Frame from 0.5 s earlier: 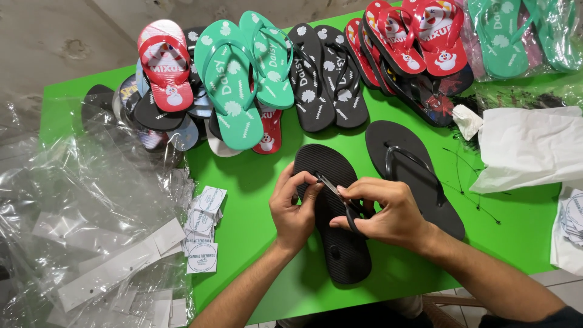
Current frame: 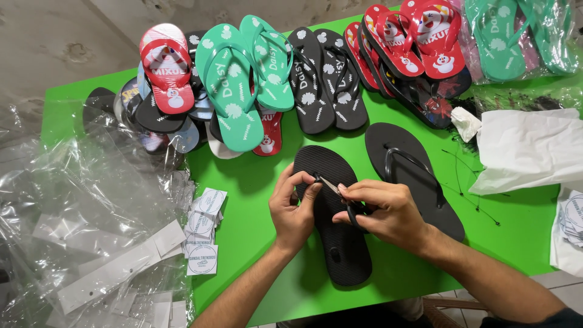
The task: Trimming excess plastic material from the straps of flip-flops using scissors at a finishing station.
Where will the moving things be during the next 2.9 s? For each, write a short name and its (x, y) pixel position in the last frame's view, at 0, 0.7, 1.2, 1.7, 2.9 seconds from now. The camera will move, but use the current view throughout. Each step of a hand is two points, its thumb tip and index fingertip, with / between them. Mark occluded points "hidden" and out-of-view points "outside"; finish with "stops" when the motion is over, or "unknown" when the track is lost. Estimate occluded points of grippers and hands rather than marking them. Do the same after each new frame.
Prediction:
black flip-flop: (334, 215) (327, 216) (336, 198) (343, 190) (327, 174)
black-handled scissors: (346, 202) (356, 205) (371, 186) (390, 176) (366, 179)
left hand: (317, 183)/(312, 185) (309, 181)/(292, 179) (305, 183)/(284, 162) (294, 175)/(303, 163) (304, 179)/(336, 192)
right hand: (336, 212)/(340, 199) (341, 209)/(348, 180) (354, 193)/(370, 162) (371, 183)/(398, 155) (348, 187)/(363, 153)

